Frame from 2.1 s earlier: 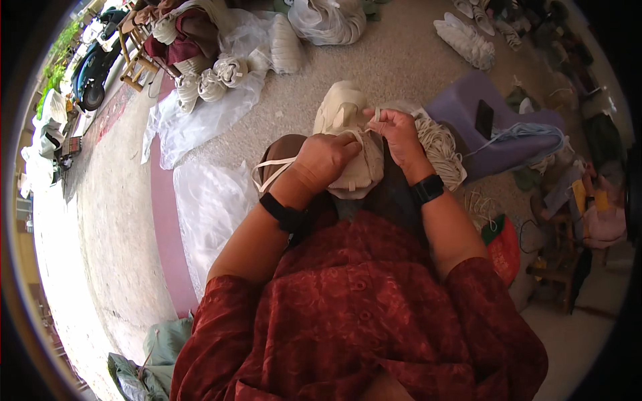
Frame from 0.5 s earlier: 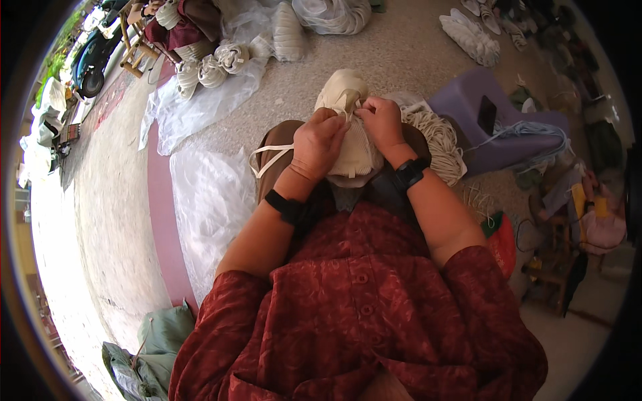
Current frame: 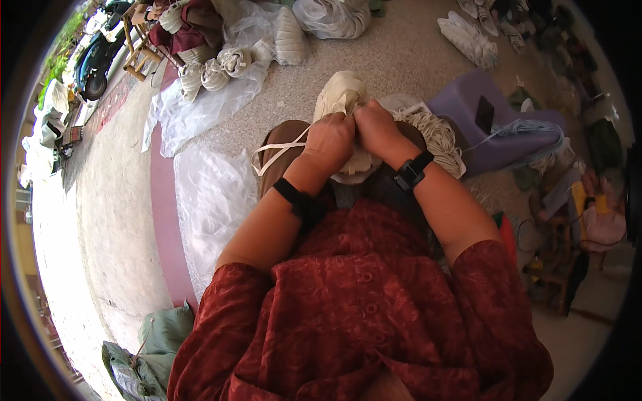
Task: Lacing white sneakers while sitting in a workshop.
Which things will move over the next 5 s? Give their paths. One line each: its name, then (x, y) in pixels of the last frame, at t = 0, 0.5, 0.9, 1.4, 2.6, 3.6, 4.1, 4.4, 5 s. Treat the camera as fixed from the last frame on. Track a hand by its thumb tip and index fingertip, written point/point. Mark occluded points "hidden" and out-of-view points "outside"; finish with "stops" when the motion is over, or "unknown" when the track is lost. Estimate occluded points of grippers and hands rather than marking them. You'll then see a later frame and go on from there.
cream-white sneaker upper: (346, 122) (350, 125) (347, 124) (337, 128) (343, 128) (342, 127) (346, 123) (351, 131) (353, 152)
flat white shoelace: (283, 147) (285, 147) (300, 141) (285, 150) (329, 122) (333, 123) (333, 132) (385, 123) (378, 169)
left hand: (349, 132)/(350, 128) (357, 127)/(348, 125) (366, 204)/(356, 201) (253, 152)/(258, 150) (334, 116)/(330, 114) (330, 126)/(330, 122) (329, 122)/(328, 118) (332, 133)/(334, 126) (385, 214)/(393, 207)
right hand: (359, 125)/(358, 121) (365, 123)/(363, 122) (366, 118)/(367, 120) (343, 129)/(342, 127) (349, 120)/(347, 118) (344, 122)/(345, 120) (342, 170)/(348, 168) (458, 120)/(468, 155) (397, 131)/(392, 123)

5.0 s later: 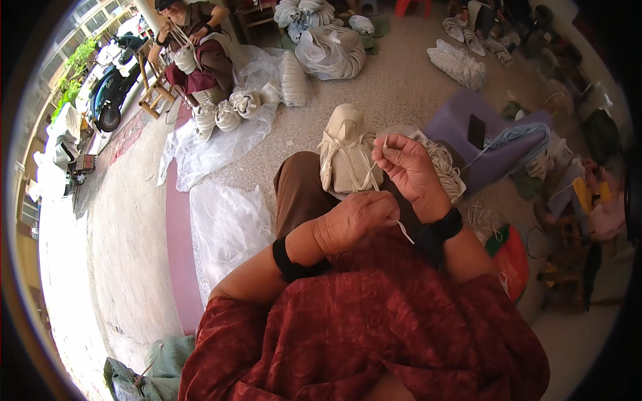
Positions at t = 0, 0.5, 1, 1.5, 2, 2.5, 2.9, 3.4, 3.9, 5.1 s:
cream-white sneaker upper: (349, 150) (349, 150) (349, 150) (348, 155) (364, 156) (348, 152) (345, 150) (345, 151) (341, 151) (339, 156)
flat white shoelace: (375, 180) (349, 154) (348, 164) (379, 106) (459, 63) (356, 227) (356, 231) (357, 231) (360, 228) (366, 224)
left hand: (385, 218)/(391, 211) (348, 140)/(346, 141) (349, 153)/(353, 148) (351, 187)/(350, 175) (365, 155)/(358, 147) (384, 212)/(374, 212) (385, 208)/(370, 211) (384, 204)/(371, 208) (385, 204)/(371, 207) (389, 202)/(378, 205)
right hand: (387, 147)/(383, 142) (357, 142)/(349, 140) (352, 153)/(347, 160) (431, 27)/(432, 43) (575, 30)/(567, 25) (366, 134)/(362, 127) (360, 138)/(360, 138) (360, 143)/(360, 141) (349, 132)/(344, 131) (347, 138)/(347, 136)

